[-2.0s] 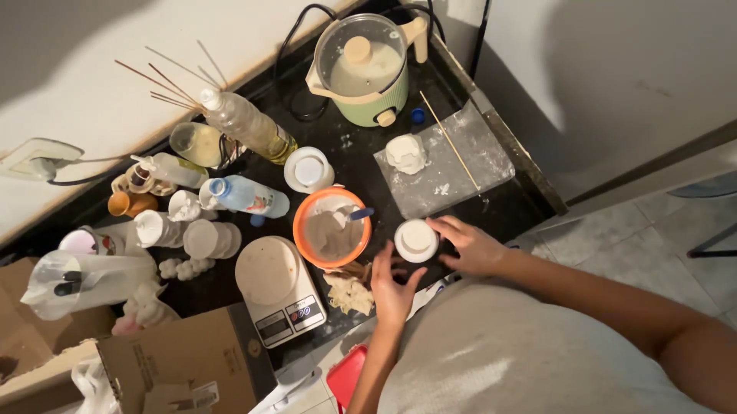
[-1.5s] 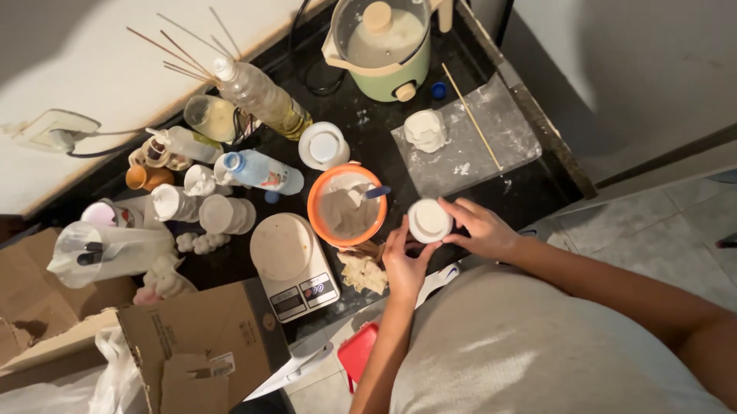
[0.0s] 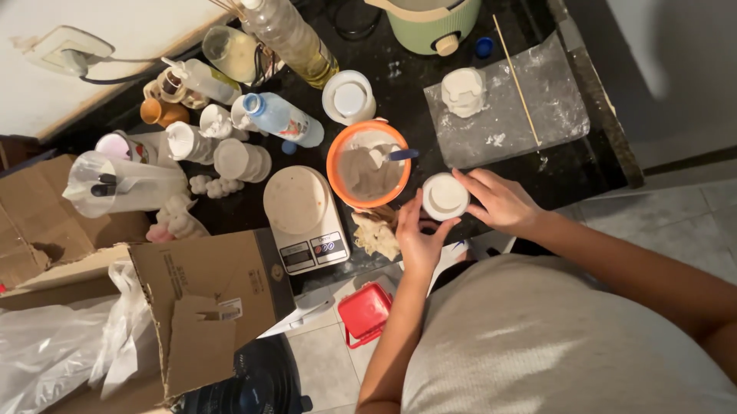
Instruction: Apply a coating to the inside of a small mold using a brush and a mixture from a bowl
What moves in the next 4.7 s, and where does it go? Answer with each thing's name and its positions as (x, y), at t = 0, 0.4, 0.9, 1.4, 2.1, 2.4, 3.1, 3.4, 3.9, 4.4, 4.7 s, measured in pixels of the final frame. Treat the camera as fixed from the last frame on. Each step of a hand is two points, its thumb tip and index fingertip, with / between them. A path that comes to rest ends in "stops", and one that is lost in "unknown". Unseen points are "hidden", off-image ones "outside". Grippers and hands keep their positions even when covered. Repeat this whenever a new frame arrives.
small round white mold: (444, 195) (435, 208) (435, 208) (435, 208) (435, 208) (435, 208) (435, 208) (440, 198) (439, 198) (433, 196) (433, 196)
blue-handled spoon: (393, 155) (394, 156) (387, 182) (424, 144) (477, 219) (516, 162) (390, 161) stops
crumpled beige rag: (375, 233) (375, 233) (375, 233) (375, 233) (375, 233) (375, 233) (375, 233) (375, 233) (375, 233) (375, 233) (362, 225)
left hand: (457, 221)/(417, 190) (390, 223)/(391, 218) (362, 200)/(378, 203) (363, 203)/(381, 204) (360, 204)/(378, 204) (360, 221)/(375, 235) (450, 228)/(412, 189) (456, 224)/(420, 183) (456, 224)/(422, 186) (407, 239)/(391, 231) (384, 245)/(372, 233)
right hand: (467, 207)/(455, 175) (410, 183)/(406, 144) (377, 188)/(377, 182) (469, 117)/(464, 123) (501, 241)/(494, 234) (570, 154)/(554, 160) (468, 210)/(469, 173) (464, 214)/(456, 173) (461, 202)/(440, 184) (426, 217)/(410, 210) (395, 238)/(383, 227)

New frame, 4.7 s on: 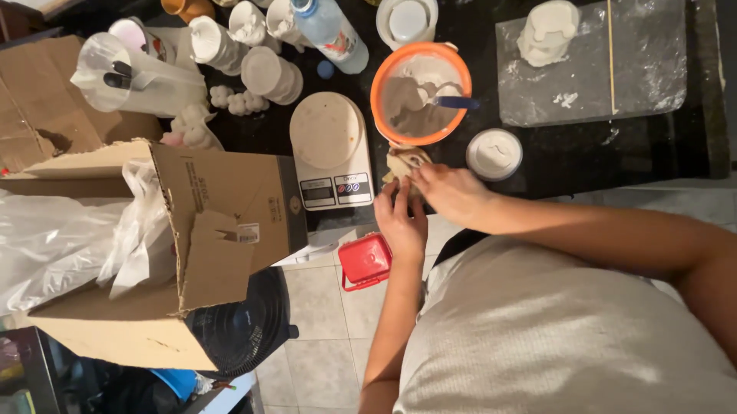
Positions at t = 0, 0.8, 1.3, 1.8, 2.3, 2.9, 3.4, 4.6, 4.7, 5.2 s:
left hand: (415, 195)/(406, 180) (491, 185)/(472, 139) (491, 186)/(467, 144) (489, 185)/(465, 143) (493, 187)/(464, 146) (487, 195)/(455, 155) (499, 186)/(461, 145) (497, 192)/(455, 153) (496, 198)/(458, 162) (492, 181)/(457, 140)
right hand: (428, 189)/(417, 176) (507, 181)/(512, 132) (504, 180)/(503, 131) (510, 178)/(513, 134) (507, 181)/(508, 134) (514, 180)/(513, 134) (508, 177)/(504, 136) (512, 173)/(507, 138) (516, 169)/(507, 142) (510, 167)/(512, 131)

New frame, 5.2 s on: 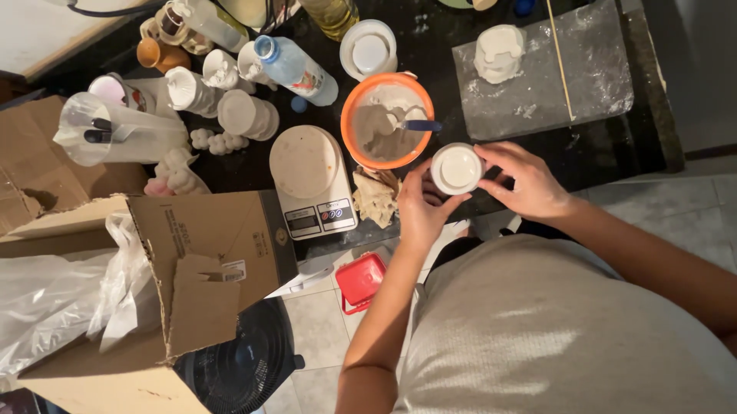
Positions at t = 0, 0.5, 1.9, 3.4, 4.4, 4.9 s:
left hand: (465, 195)/(427, 159) (457, 202)/(431, 156) (467, 209)/(427, 171) (466, 207)/(439, 194) (470, 199)/(431, 167) (466, 206)/(424, 178)
right hand: (480, 180)/(476, 147) (475, 199)/(477, 157) (486, 190)/(484, 147) (490, 177)/(479, 142) (478, 187)/(474, 155) (498, 170)/(503, 130)

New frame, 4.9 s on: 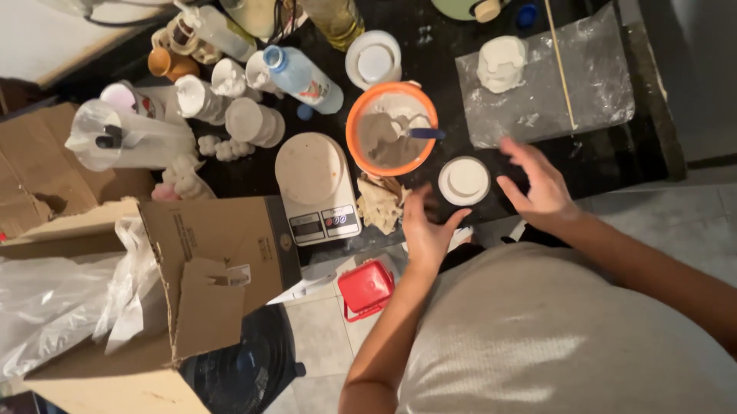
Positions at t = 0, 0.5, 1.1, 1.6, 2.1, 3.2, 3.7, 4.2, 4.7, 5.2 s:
left hand: (470, 213)/(428, 185) (476, 206)/(438, 172) (477, 206)/(437, 173) (477, 205)/(438, 173) (458, 204)/(430, 170) (472, 207)/(437, 169) stops
right hand: (502, 177)/(506, 138) (506, 176)/(496, 147) (509, 166)/(504, 135) (494, 177)/(480, 154) (516, 186)/(499, 165) (495, 191)/(495, 161) (500, 185)/(512, 135) (502, 184)/(521, 131) (497, 189)/(504, 142) (498, 208)/(489, 183)

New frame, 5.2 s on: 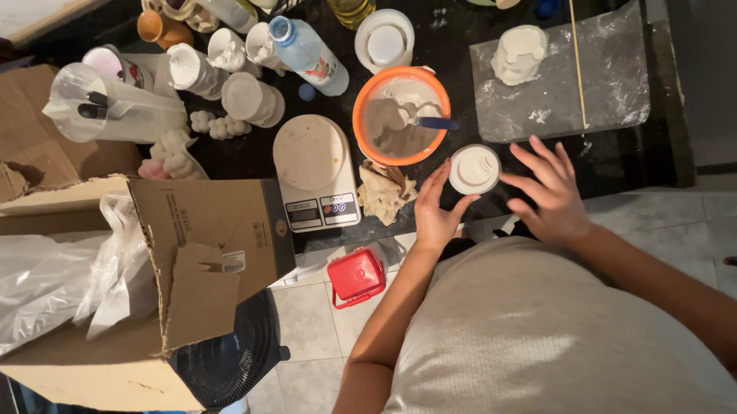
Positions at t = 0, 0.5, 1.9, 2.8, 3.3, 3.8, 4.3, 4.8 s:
small round white mold: (474, 169) (476, 170) (543, 197) (601, 227) (636, 324) (660, 373) (666, 406) (668, 404)
left hand: (479, 196)/(449, 164) (478, 196)/(449, 164) (540, 267)/(530, 124) (670, 346)/(643, 156) (662, 407)/(642, 178) outside/(665, 211) outside/(677, 239) outside/(687, 236)
right hand: (508, 204)/(499, 178) (495, 197)/(500, 148) (586, 237)/(609, 187) (663, 241)/(691, 183) (609, 352)/outside (597, 202)/(721, 171) (543, 193)/(615, 155) (574, 263)/(659, 170)

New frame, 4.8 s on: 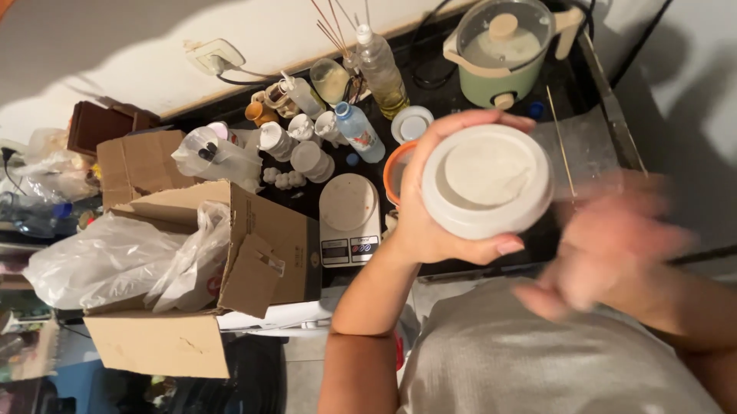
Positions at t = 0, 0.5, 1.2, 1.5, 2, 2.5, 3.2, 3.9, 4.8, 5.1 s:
small round white mold: (487, 179) (479, 166) (493, 223) (489, 224) (486, 222) (479, 220) stops
blue-handled spoon: hidden hidden (444, 179) (444, 179) (444, 179) (433, 178) (448, 169) (510, 236) (496, 160) (440, 172)
left hand: (513, 248)/(492, 118) (507, 229)/(482, 108) (505, 244)/(477, 198) (486, 247)/(467, 209) (485, 244)/(461, 211) (406, 201)/(418, 215) (408, 199)/(417, 207) (398, 228)/(406, 232) (421, 240)/(421, 241) (473, 251)/(450, 218)
right hand: (549, 268)/(593, 186) (587, 282)/(721, 189) (515, 232)/(510, 209) (500, 247)/(505, 205) (497, 241)/(500, 202) (426, 184)/(430, 171) (464, 155)/(458, 156) (520, 250)/(514, 240) (524, 151)/(517, 149) (508, 187)/(511, 171)

